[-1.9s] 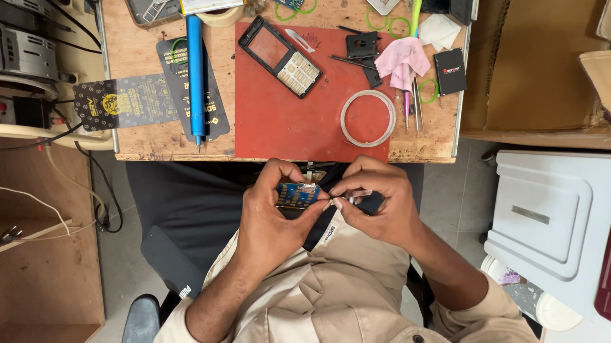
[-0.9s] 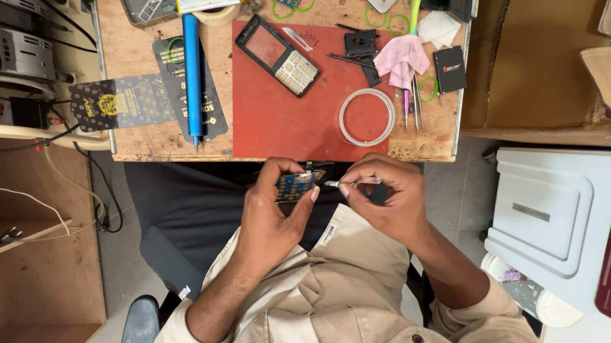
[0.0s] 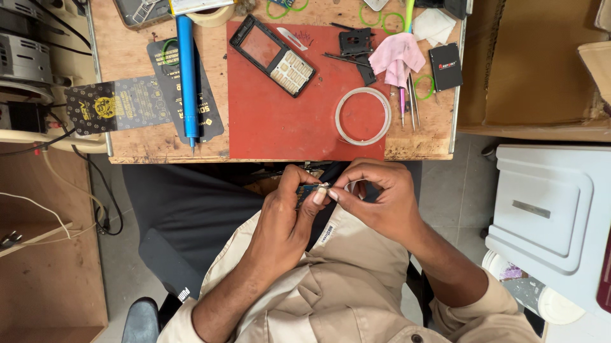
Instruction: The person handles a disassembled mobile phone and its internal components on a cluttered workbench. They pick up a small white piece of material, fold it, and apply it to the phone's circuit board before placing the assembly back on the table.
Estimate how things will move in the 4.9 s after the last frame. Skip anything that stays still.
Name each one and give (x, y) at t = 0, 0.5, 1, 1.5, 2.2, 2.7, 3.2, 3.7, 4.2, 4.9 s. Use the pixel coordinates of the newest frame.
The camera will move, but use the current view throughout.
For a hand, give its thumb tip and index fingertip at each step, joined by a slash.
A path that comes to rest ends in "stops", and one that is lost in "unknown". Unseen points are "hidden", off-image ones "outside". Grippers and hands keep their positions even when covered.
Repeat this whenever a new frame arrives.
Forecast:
blue phone circuit board: (308, 193) (313, 194) (311, 192) (314, 196) (305, 193) (285, 183) (292, 193) (298, 189) (317, 192) (318, 195)
white tape strip: (348, 186) (347, 186) (348, 187) (351, 185) (349, 184) (350, 220) (351, 188) (352, 190) (351, 172) (349, 169)
left hand: (321, 188)/(314, 186) (311, 184)/(312, 184) (321, 184)/(314, 185) (324, 181)/(316, 187) (327, 186)/(311, 194) (305, 170)/(291, 181) (321, 188)/(295, 187) (298, 166)/(293, 179) (321, 179)/(314, 185) (323, 180)/(315, 191)
right hand: (334, 192)/(338, 189) (333, 191)/(337, 188) (333, 191)/(339, 189) (334, 192)/(340, 190) (336, 193)/(338, 189) (327, 200)/(332, 200) (334, 184)/(338, 179) (336, 186)/(340, 182) (335, 184)/(337, 168) (331, 187)/(334, 167)

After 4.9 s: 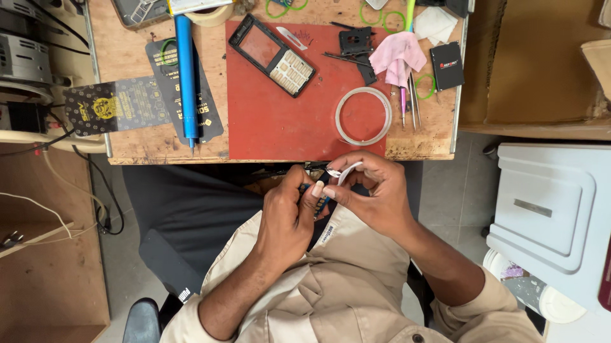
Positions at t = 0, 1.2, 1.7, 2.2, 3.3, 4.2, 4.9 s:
white tape strip: (347, 171) (344, 182) (342, 192) (337, 189) (334, 188) stops
left hand: (321, 182)/(313, 193) (330, 214)/(329, 158) (332, 221)/(324, 183) (321, 216)/(322, 175) (319, 196)/(307, 193) (313, 203)/(309, 179) (312, 197)/(310, 180)
right hand: (329, 190)/(332, 169) (351, 186)/(341, 172) (345, 190)/(329, 192) (337, 193)/(325, 174) (332, 193)/(324, 167) (336, 190)/(327, 166) (329, 193)/(325, 168)

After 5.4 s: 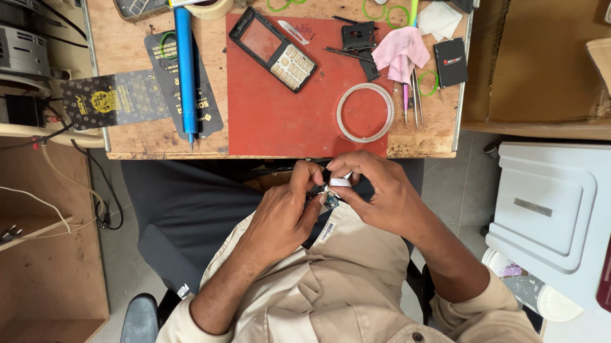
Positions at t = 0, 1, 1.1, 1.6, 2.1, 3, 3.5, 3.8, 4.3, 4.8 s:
blue phone circuit board: (326, 199) (327, 204) (329, 204) (325, 209) (317, 219) (312, 223) (318, 236) (316, 236) (309, 228) (309, 209)
white tape strip: (340, 181) (339, 185) (339, 185) (338, 191) (333, 195) (357, 111) stops
left hand: (322, 197)/(314, 179) (318, 193)/(320, 178) (320, 194)/(320, 176) (321, 198)/(316, 186) (320, 204)/(318, 193) (309, 213)/(307, 200) (320, 224)/(324, 219) (320, 225)/(321, 226) (310, 218)/(311, 217) (305, 195)/(304, 198)
right hand: (332, 190)/(335, 163) (335, 193)/(335, 166) (335, 194)/(337, 165) (341, 199)/(334, 164) (341, 195)/(334, 182) (329, 211)/(317, 192) (330, 218)/(322, 213) (329, 223)/(324, 218) (344, 197)/(338, 194) (335, 185)/(325, 181)

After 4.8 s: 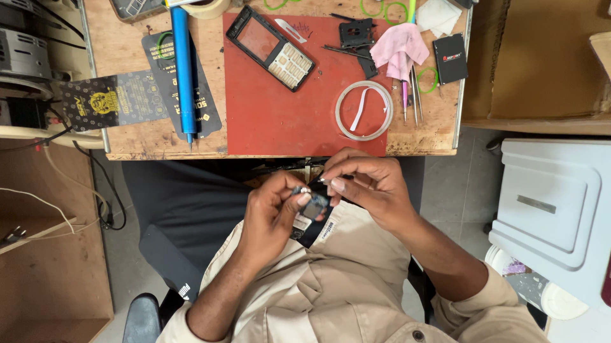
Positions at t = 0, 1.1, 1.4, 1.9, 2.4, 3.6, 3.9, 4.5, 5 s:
blue phone circuit board: (310, 207) (306, 212) (307, 216) (308, 216) (304, 215) (303, 213) (303, 214) (299, 214) (289, 215)
left hand: (307, 193)/(306, 196) (305, 209)/(296, 188) (305, 210)/(301, 191) (305, 198)/(302, 201) (299, 199)/(298, 199) (302, 202)/(298, 193) (303, 204)/(297, 194) (296, 204)/(282, 197) (287, 208)/(271, 200)
right hand: (336, 183)/(326, 179) (318, 191)/(309, 185) (312, 200)/(305, 190) (313, 199)/(308, 193) (315, 189)/(314, 187) (309, 194)/(306, 189) (309, 196)/(306, 190) (309, 196)/(310, 188) (289, 210)/(289, 199)

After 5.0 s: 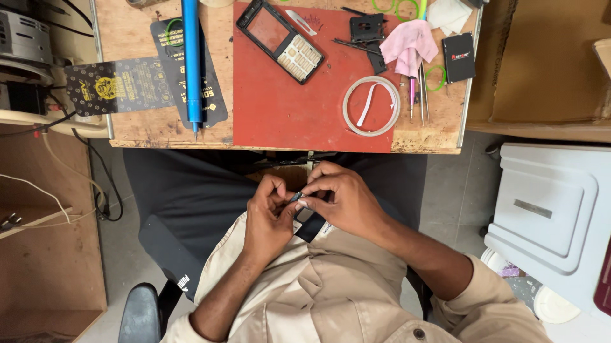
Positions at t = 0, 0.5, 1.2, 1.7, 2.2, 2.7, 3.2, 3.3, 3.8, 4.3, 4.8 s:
blue phone circuit board: (302, 209) (293, 209) (289, 205) (288, 208) (303, 205) (309, 204) (308, 204) (308, 201) (323, 187) (304, 204) (303, 192)
left hand: (300, 201)/(285, 193) (290, 204)/(288, 194) (287, 199)/(285, 194) (287, 203)/(286, 202) (301, 201)/(301, 200) (305, 218)/(303, 208) (299, 213)/(300, 206) (299, 218)/(299, 204) (309, 225)/(306, 214) (302, 214)/(294, 183) (296, 196)/(298, 181)
right hand: (303, 203)/(303, 192) (298, 198)/(296, 189) (297, 194)/(294, 189) (293, 213)/(297, 201) (306, 212)/(313, 200) (308, 213)/(317, 203) (305, 213)/(313, 206) (311, 212)/(316, 205) (324, 220)/(324, 211) (322, 208)/(324, 194) (335, 186)/(326, 174)

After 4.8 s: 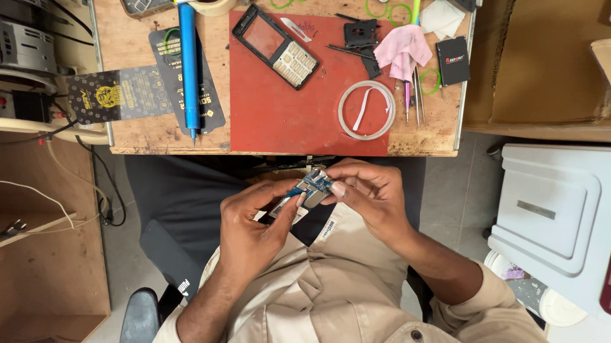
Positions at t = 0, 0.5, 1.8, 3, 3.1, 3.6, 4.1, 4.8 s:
blue phone circuit board: (305, 192) (289, 179) (222, 124) (255, 140) (256, 138) (260, 140) (265, 143) (261, 147)
left hand: (298, 196)/(300, 181) (276, 185)/(256, 152) (211, 117)/(193, 78) (241, 181)/(250, 136) (244, 180)/(253, 133) (258, 193)/(257, 138) (262, 187)/(260, 138) (246, 178)/(244, 128)
right hand: (338, 186)/(328, 174) (336, 172)/(330, 147) (292, 130)/(289, 125) (295, 165)/(292, 132) (294, 166)/(292, 132) (294, 163)/(296, 131) (302, 164)/(305, 130) (298, 174)/(309, 138)

